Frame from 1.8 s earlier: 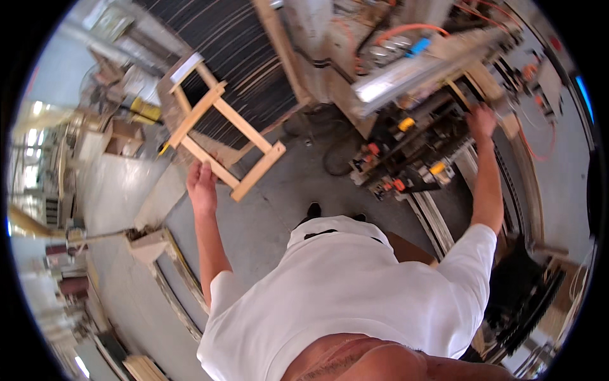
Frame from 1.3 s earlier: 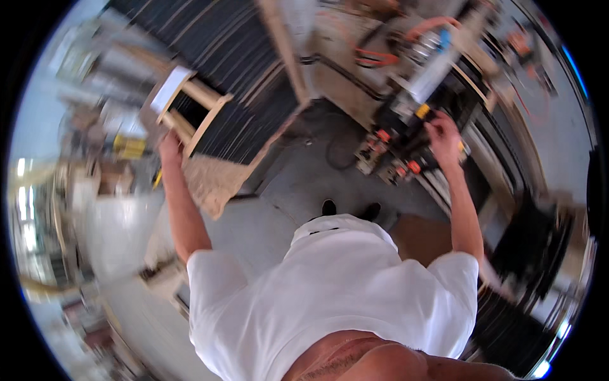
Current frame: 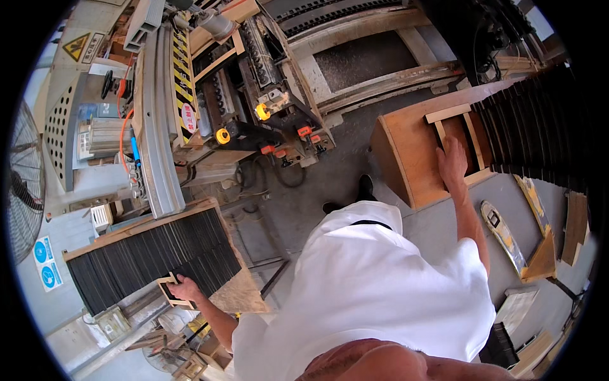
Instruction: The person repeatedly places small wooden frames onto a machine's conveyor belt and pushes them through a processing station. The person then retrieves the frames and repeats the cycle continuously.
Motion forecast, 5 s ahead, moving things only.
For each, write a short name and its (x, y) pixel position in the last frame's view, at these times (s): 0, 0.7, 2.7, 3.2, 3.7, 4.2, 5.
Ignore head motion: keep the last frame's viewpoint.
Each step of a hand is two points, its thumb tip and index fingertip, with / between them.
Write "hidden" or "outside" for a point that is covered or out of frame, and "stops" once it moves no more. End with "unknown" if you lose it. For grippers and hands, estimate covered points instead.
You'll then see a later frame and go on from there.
small wooden frame: (213, 52) (213, 52) (213, 52) (213, 52) (222, 67) (227, 75) (255, 163)
small wooden frame: (459, 145) (440, 89) outside outside (219, 51) (211, 73) (209, 59)
left hand: (178, 274)/(167, 280) (284, 182)/(282, 177) (287, 182)/(286, 182) (222, 72)/(233, 78) (224, 78)/(228, 74) (235, 88)/(233, 82) (269, 186)/(268, 176)
right hand: (442, 149)/(449, 138) (431, 100)/(438, 89) outside (321, 1)/outside (257, 68)/(245, 60) (241, 82)/(227, 78) (229, 68)/(221, 63)

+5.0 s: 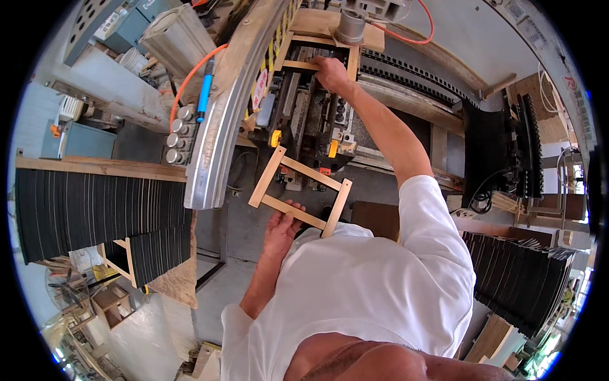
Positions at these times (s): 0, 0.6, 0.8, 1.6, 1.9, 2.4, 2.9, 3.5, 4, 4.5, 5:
small wooden frame: (300, 191) (273, 209) (262, 206) (263, 218) (261, 220) (246, 229) (162, 299) (119, 248) (114, 255) (113, 249) (115, 255)
left hand: (290, 213)/(291, 202) (265, 228)/(264, 220) (253, 223)/(253, 216) (258, 229)/(257, 225) (259, 230)/(259, 227) (250, 243)/(249, 238) (163, 319)/(161, 310) (110, 263)/(111, 259) (135, 252)/(126, 246) (125, 244)/(110, 242) (286, 220)/(281, 206)
right hand: (318, 74)/(314, 63) (318, 69)/(311, 58) (317, 69)/(309, 60) (319, 72)/(312, 58) (318, 71)/(313, 60) (317, 68)/(316, 57) (322, 66)/(320, 49) (294, 162)/(296, 153) (301, 215)/(301, 208) (369, 236)/(372, 229) (416, 265)/(425, 261)

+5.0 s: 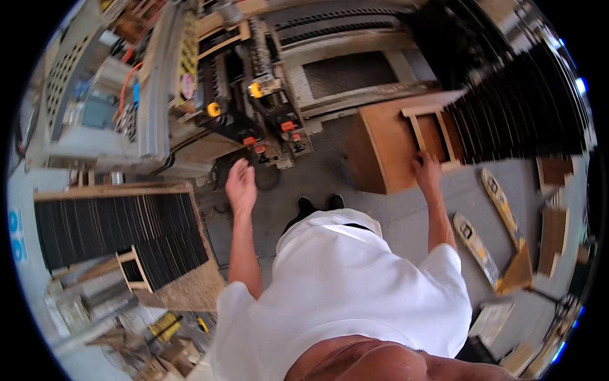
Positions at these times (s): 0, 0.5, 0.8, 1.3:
small wooden frame: (431, 136) (436, 133) (403, 95) (287, 49)
left hand: (250, 168)/(242, 159) (240, 81)/(240, 81) (224, 49)/(230, 56) (227, 55)/(232, 57)
right hand: (414, 161)/(422, 153) (429, 147)/(435, 141) (400, 126)/(404, 117) (304, 73)/(300, 64)

